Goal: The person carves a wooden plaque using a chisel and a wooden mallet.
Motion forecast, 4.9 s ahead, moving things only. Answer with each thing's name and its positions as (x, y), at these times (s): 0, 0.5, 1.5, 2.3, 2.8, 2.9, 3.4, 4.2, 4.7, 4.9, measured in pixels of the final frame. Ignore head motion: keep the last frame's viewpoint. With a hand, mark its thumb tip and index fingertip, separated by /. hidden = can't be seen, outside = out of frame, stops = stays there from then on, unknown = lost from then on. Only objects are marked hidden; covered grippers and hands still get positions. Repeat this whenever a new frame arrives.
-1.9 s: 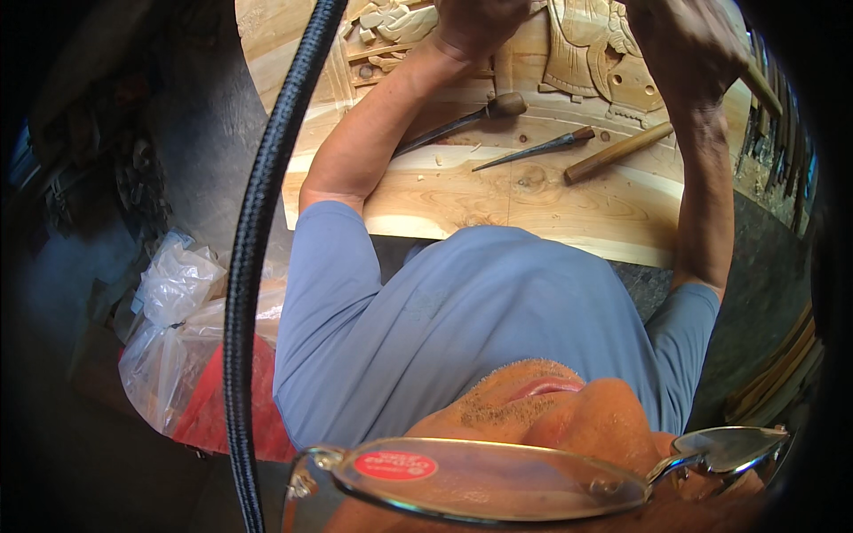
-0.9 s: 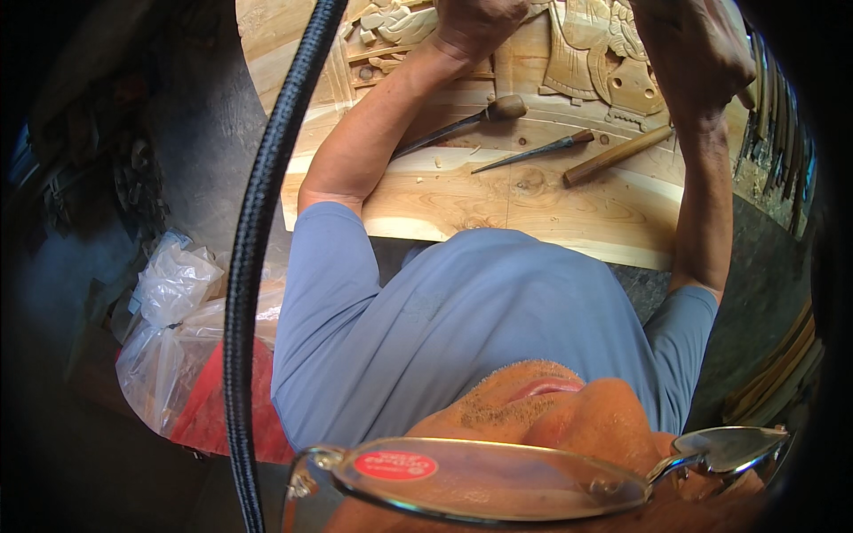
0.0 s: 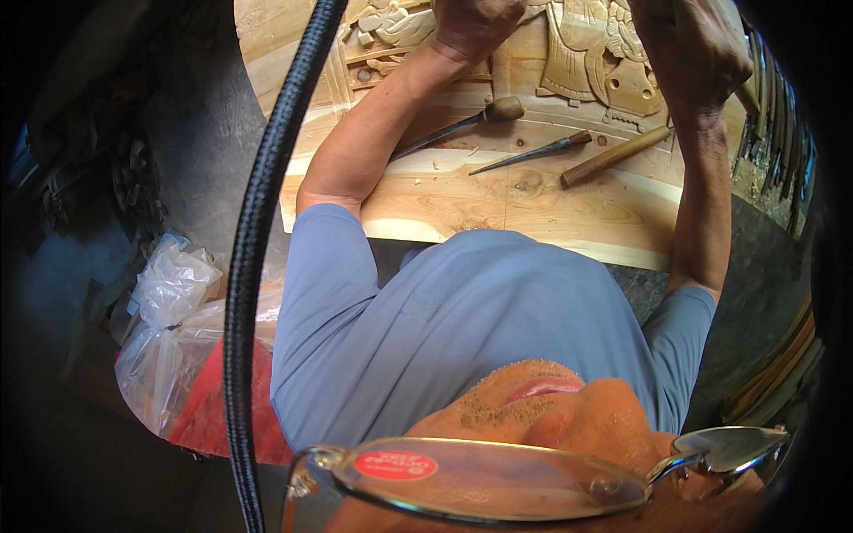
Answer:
wooden mallet: (747, 96) (745, 94) (744, 95) outside (742, 79) (737, 78) (731, 77) (723, 75) (731, 80) (724, 82)
thin all-metal chisel: hidden hidden hidden hidden (432, 48) (453, 69) (552, 148) (553, 189) (543, 186) (518, 172)
left hand: outside outside outside outside (456, 53)/(454, 39) (467, 73)/(465, 55) (516, 145)/(533, 133) (517, 196)/(535, 179) (510, 195)/(522, 182) (488, 182)/(492, 177)

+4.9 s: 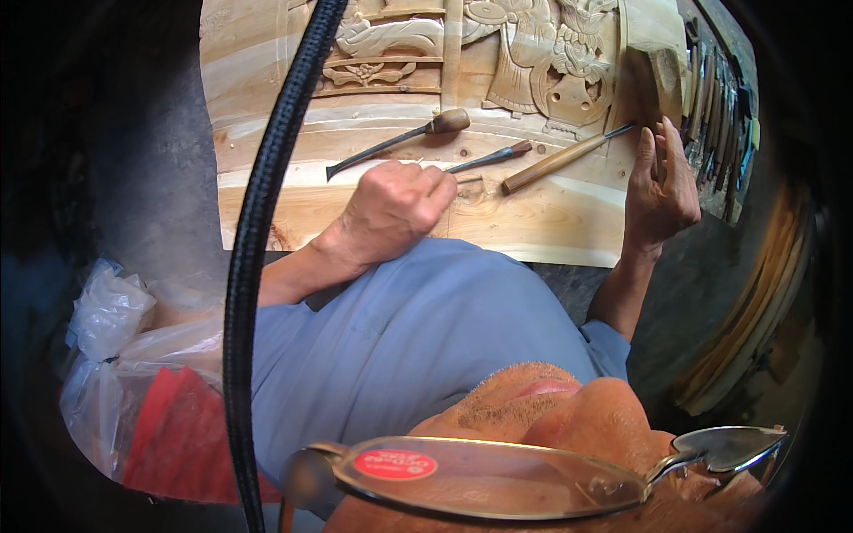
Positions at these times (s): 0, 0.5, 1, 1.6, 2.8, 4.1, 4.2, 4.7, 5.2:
thin all-metal chisel: (464, 181) (444, 160) (430, 155) stops
tapered chisel with short reddish-brown handle: (480, 163) (480, 163) (480, 163) (480, 163) (424, 75) (395, 69) (387, 73) (383, 64) (530, 197)
left hand: (434, 191)/(439, 186) (418, 172)/(412, 178) (407, 176)/(412, 168) (435, 173)/(433, 164) (445, 135)/(447, 120) (424, 120)/(417, 112) (423, 117)/(415, 109) (422, 123)/(417, 111) (473, 192)/(486, 183)
right hand: (646, 131)/(665, 119) (627, 122)/(641, 110) (628, 121)/(636, 112) (629, 123)/(640, 114) (620, 118)/(627, 111) (597, 120)/(604, 122) (597, 120)/(604, 123) (602, 121)/(609, 130) (566, 191)/(574, 164)

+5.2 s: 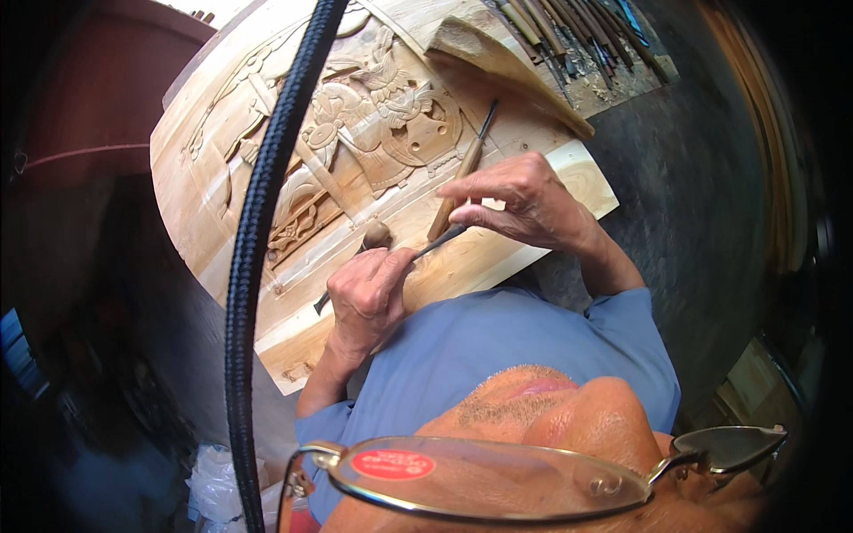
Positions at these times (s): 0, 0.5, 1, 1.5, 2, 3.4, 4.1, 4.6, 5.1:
tapered chisel with short reddish-brown handle: (441, 240) (569, 93) (590, 62) hidden hidden hidden hidden hidden hidden
left hand: (406, 265)/(407, 253) (374, 242)/(366, 223) (381, 243)/(383, 232) (389, 246)/(389, 236) (393, 244)/(392, 236) (429, 278)/(426, 268) (354, 278)/(346, 265) (332, 280)/(326, 263) (297, 222)/(290, 243)
right hand: (454, 216)/(447, 190) (583, 104)/(572, 101) (610, 89)/(609, 92) (601, 85)/(609, 91) (590, 86)/(583, 78) (619, 92)/(625, 91) (616, 65)/(623, 68) (608, 77)/(610, 76) (575, 81)/(579, 81)

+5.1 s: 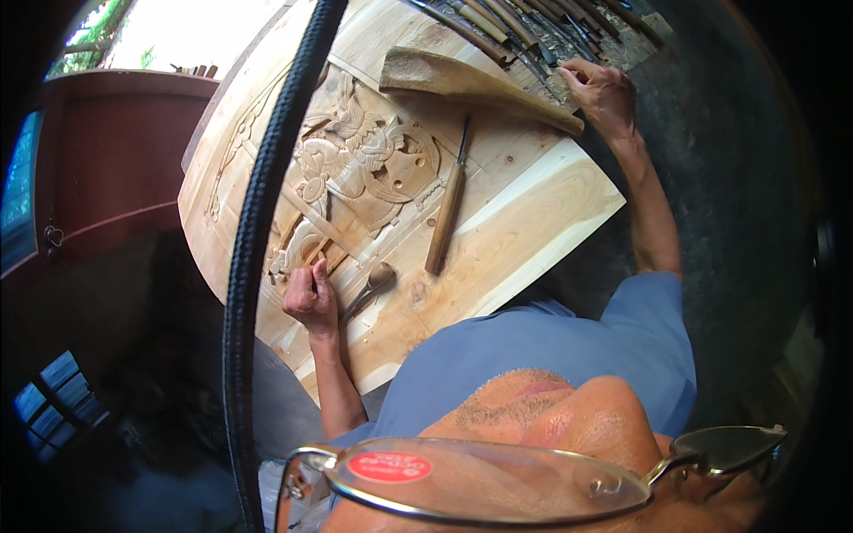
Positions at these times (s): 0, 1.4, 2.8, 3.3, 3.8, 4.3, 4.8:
right hand: (563, 69)/(568, 67) (604, 63)/(607, 60) (583, 15)/(591, 16) (585, 18)/(597, 24) (599, 26)/(610, 31) (591, 43)/(603, 46) (593, 29)/(603, 28)

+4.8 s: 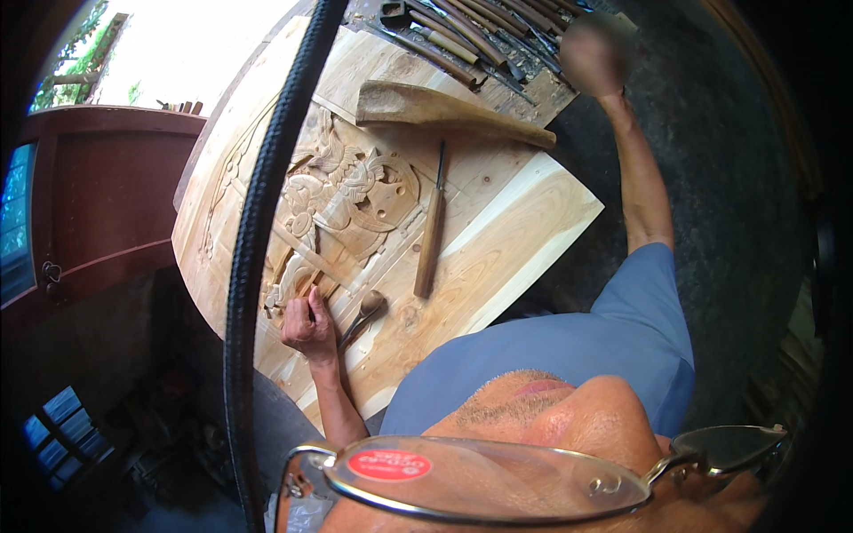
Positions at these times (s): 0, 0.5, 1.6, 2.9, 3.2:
chisel with long brown wooden handle: hidden hidden outside (379, 271) (267, 258)
left hand: (314, 286)/(314, 307) (317, 282)/(313, 305) (329, 288)/(324, 300) (359, 285)/(335, 273) (299, 262)/(289, 257)
right hand: (575, 41)/(584, 38) (615, 30)/(614, 24) outside (404, 277)/(378, 265) (405, 142)/(386, 96)

